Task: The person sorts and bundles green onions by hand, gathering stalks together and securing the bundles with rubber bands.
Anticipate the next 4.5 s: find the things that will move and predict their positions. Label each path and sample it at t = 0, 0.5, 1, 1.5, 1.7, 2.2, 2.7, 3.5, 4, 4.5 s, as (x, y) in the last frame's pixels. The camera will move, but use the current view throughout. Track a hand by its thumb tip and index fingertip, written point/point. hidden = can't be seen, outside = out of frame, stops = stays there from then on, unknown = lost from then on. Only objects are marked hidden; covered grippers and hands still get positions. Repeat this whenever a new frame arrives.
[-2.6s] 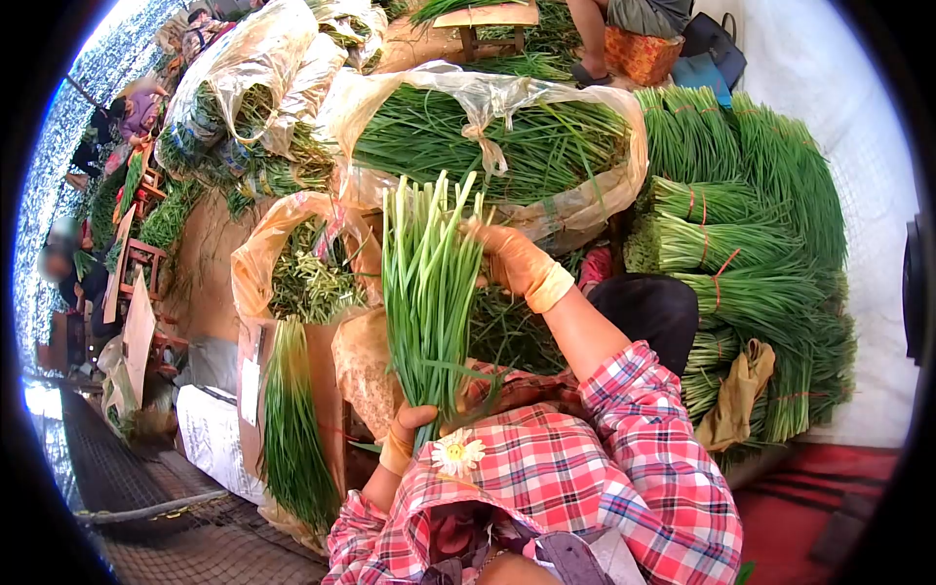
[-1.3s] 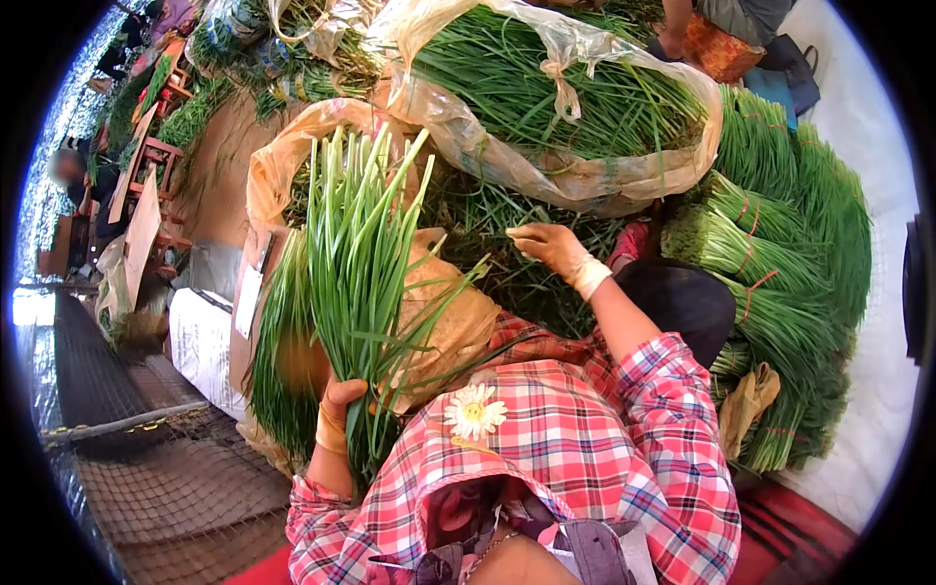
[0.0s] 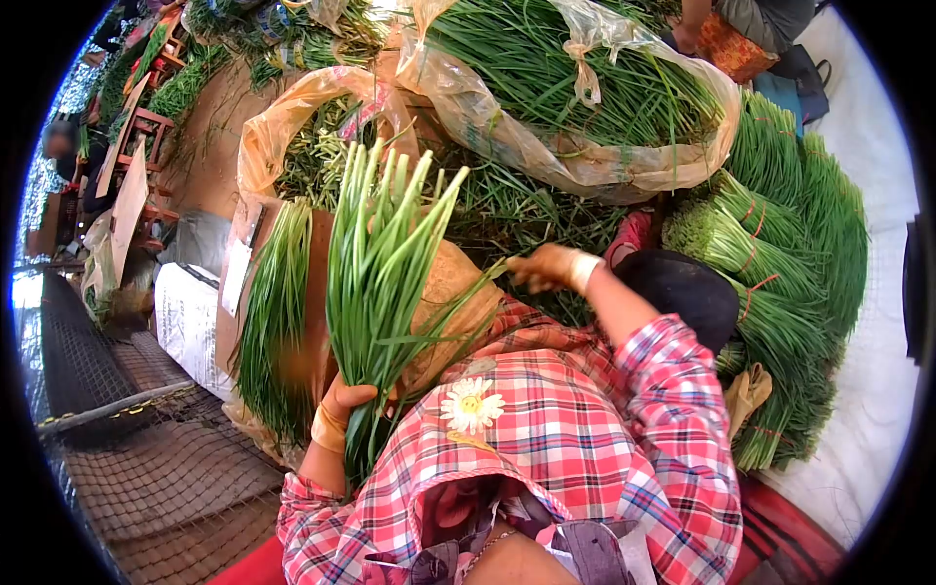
left hand: (372, 393)/(392, 369) (387, 391)/(399, 355) (383, 389)/(395, 352) (382, 390)/(394, 355) (379, 393)/(394, 361) (384, 391)/(394, 354) (387, 407)/(394, 354) (366, 398)/(400, 376) (385, 400)/(400, 365) (403, 398)/(404, 358)
right hand: (511, 263)/(524, 278) (529, 215)/(528, 216) (525, 259)/(508, 224) (494, 239)/(495, 237) (556, 222)/(560, 216) (475, 254)/(464, 246) (438, 253)/(432, 260) (552, 186)/(550, 178) (426, 191)/(425, 186) (442, 223)/(456, 209)

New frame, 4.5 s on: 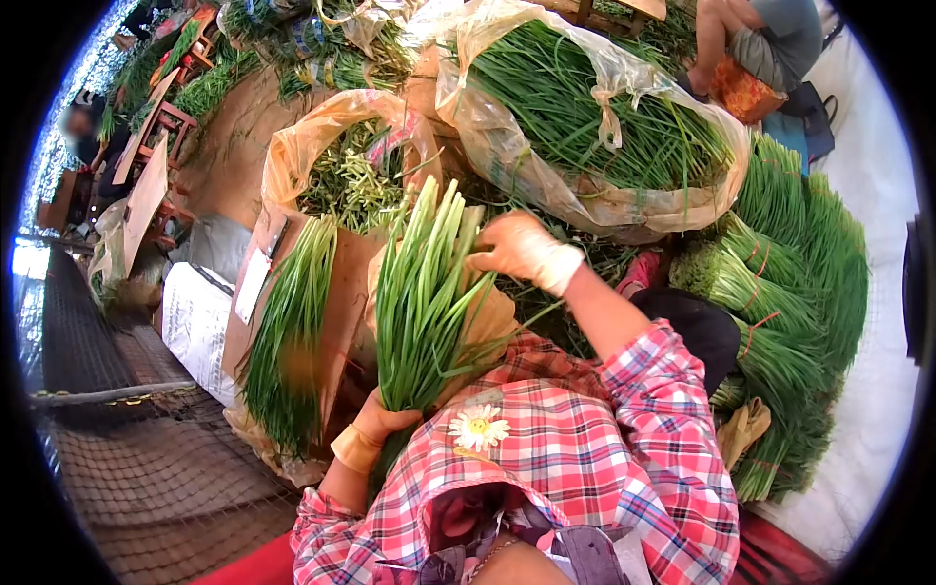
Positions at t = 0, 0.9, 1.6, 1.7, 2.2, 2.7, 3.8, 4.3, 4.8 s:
bunch of trimmed green onions: (421, 310) (431, 307) (428, 311) (436, 307) (336, 301) (358, 262) (484, 243) (454, 265) (409, 279)
left hand: (421, 417)/(424, 379) (426, 413)/(425, 376) (434, 408)/(435, 370) (432, 410)/(432, 372) (358, 407)/(369, 383) (375, 390)/(383, 343) (485, 347)/(476, 312) (420, 342)/(404, 302) (380, 352)/(354, 310)
right hand: (472, 254)/(484, 242) (466, 221)/(472, 202) (469, 272)/(452, 233) (521, 198)/(509, 171) (701, 164)/(693, 144) (497, 330)/(481, 299) (530, 220)/(520, 198) (508, 249)/(513, 221) (613, 225)/(609, 216)

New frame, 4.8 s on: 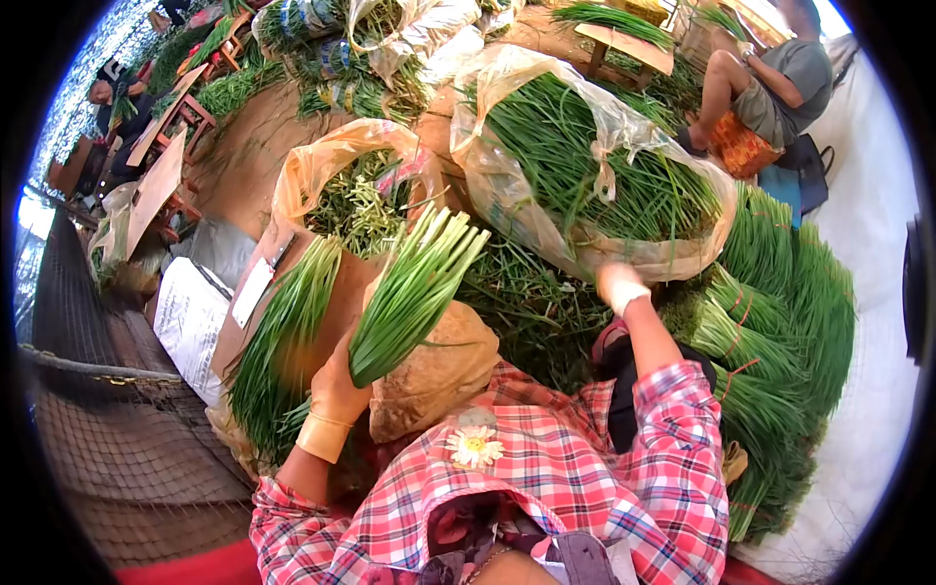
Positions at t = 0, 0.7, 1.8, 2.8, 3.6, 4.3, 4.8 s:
bunch of trimmed green onions: (407, 304) (418, 324) (414, 333) (417, 324) (373, 331) (380, 332) (385, 329)
left hand: (373, 368)/(353, 325) (369, 375)/(373, 325) (376, 372)/(386, 325) (381, 367)/(371, 319) (344, 362)/(344, 312) (348, 357)/(356, 317) (349, 363)/(355, 312)
right hand: (600, 272)/(598, 263) (495, 277)/(499, 280) (506, 261)/(508, 260) (704, 218)/(697, 230) (406, 284)/(435, 251) (423, 294)/(436, 292) (441, 261)/(441, 268)

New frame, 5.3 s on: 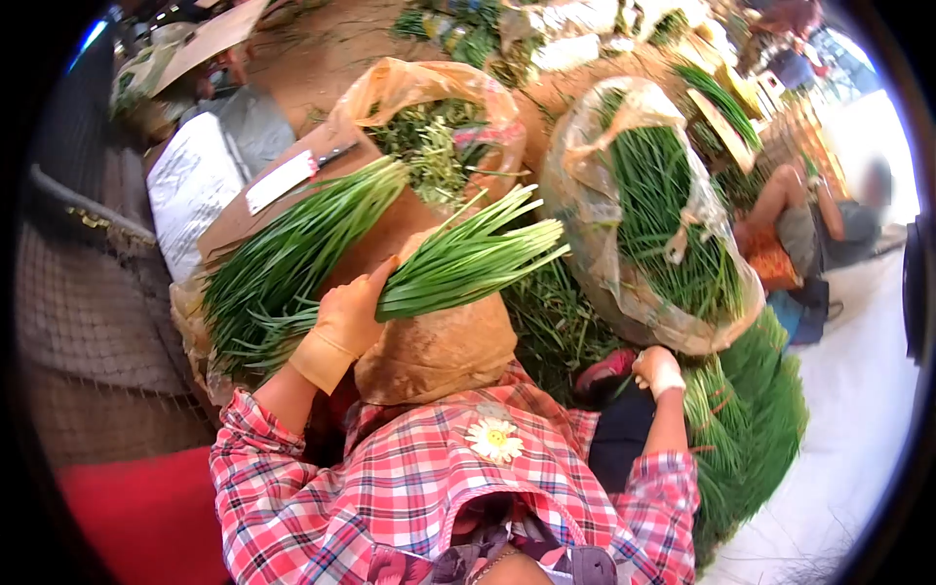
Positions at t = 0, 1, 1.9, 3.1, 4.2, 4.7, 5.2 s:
bunch of trimmed green onions: (427, 278) (326, 217) (358, 219) hidden hidden hidden hidden
bunch of untrimmed green onions: hidden hidden hidden (706, 251) (726, 266) (613, 280) (582, 208)
left hand: (375, 313)/(389, 255) (301, 265)/(290, 214) (342, 280)/(332, 209) (663, 303)/(679, 282) (654, 307)/(667, 275) (592, 294)/(616, 284) (616, 206)/(616, 168)
right hand: (636, 369)/(639, 376) (470, 222)/(465, 192) (716, 300)/(735, 286) (722, 290)/(726, 272) (728, 297)/(717, 283) (612, 396)/(604, 357) (598, 377)/(578, 351)

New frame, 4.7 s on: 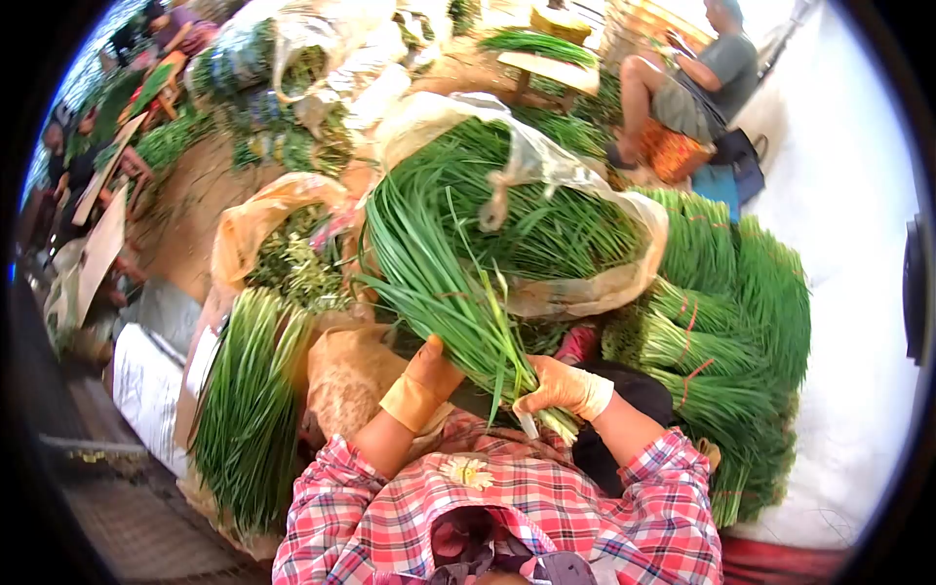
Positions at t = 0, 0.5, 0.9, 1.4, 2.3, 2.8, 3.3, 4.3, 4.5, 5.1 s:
bunch of untrimmed green onions: (453, 310) (366, 280) (347, 279) (299, 323) (355, 317) (336, 319) (281, 319) (263, 313) (277, 308) (303, 314)
left hand: (430, 340)/(470, 305) (364, 272)/(375, 223) (365, 269)/(365, 236) (213, 289)/(208, 270) (287, 272)/(292, 260) (306, 292)/(302, 275) (218, 291)/(217, 287) (207, 275)/(208, 263) (236, 265)/(239, 256) (272, 271)/(275, 261)
right hand: (515, 412)/(494, 378) (497, 399)/(471, 384) (461, 336)/(458, 303) (558, 297)/(552, 301) (519, 306)/(520, 304) (468, 317)/(473, 266) (514, 313)/(511, 306) (526, 358)/(525, 337) (467, 346)/(465, 290) (457, 353)/(454, 341)

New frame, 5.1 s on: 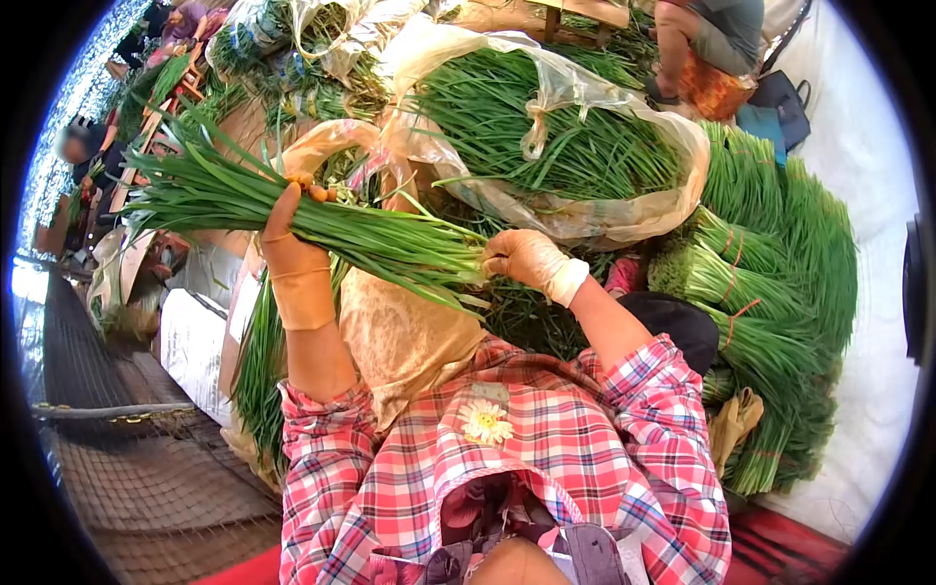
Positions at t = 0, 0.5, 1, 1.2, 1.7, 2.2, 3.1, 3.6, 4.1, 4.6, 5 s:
bunch of untrimmed green onions: (322, 227) (326, 199) (310, 226) (306, 228) (326, 217) (295, 228) (320, 218) (329, 223) (343, 220) (371, 217) (310, 211)
left hand: (290, 187)/(293, 180) (349, 181)/(346, 165) (260, 187)/(267, 178) (243, 198)/(246, 187) (299, 181)/(303, 172) (227, 197)/(230, 188) (279, 179)/(281, 171) (292, 183)/(293, 174) (247, 194)/(251, 185) (278, 201)/(288, 192) (230, 212)/(233, 206)
right hand: (486, 269)/(484, 259) (473, 282)/(468, 264) (556, 296)/(558, 287) (519, 264)/(516, 239) (478, 252)/(481, 248) (511, 242)/(511, 231) (456, 253)/(452, 233) (456, 264)/(464, 258) (488, 255)/(491, 206) (534, 238)/(523, 257) (683, 226)/(663, 219)

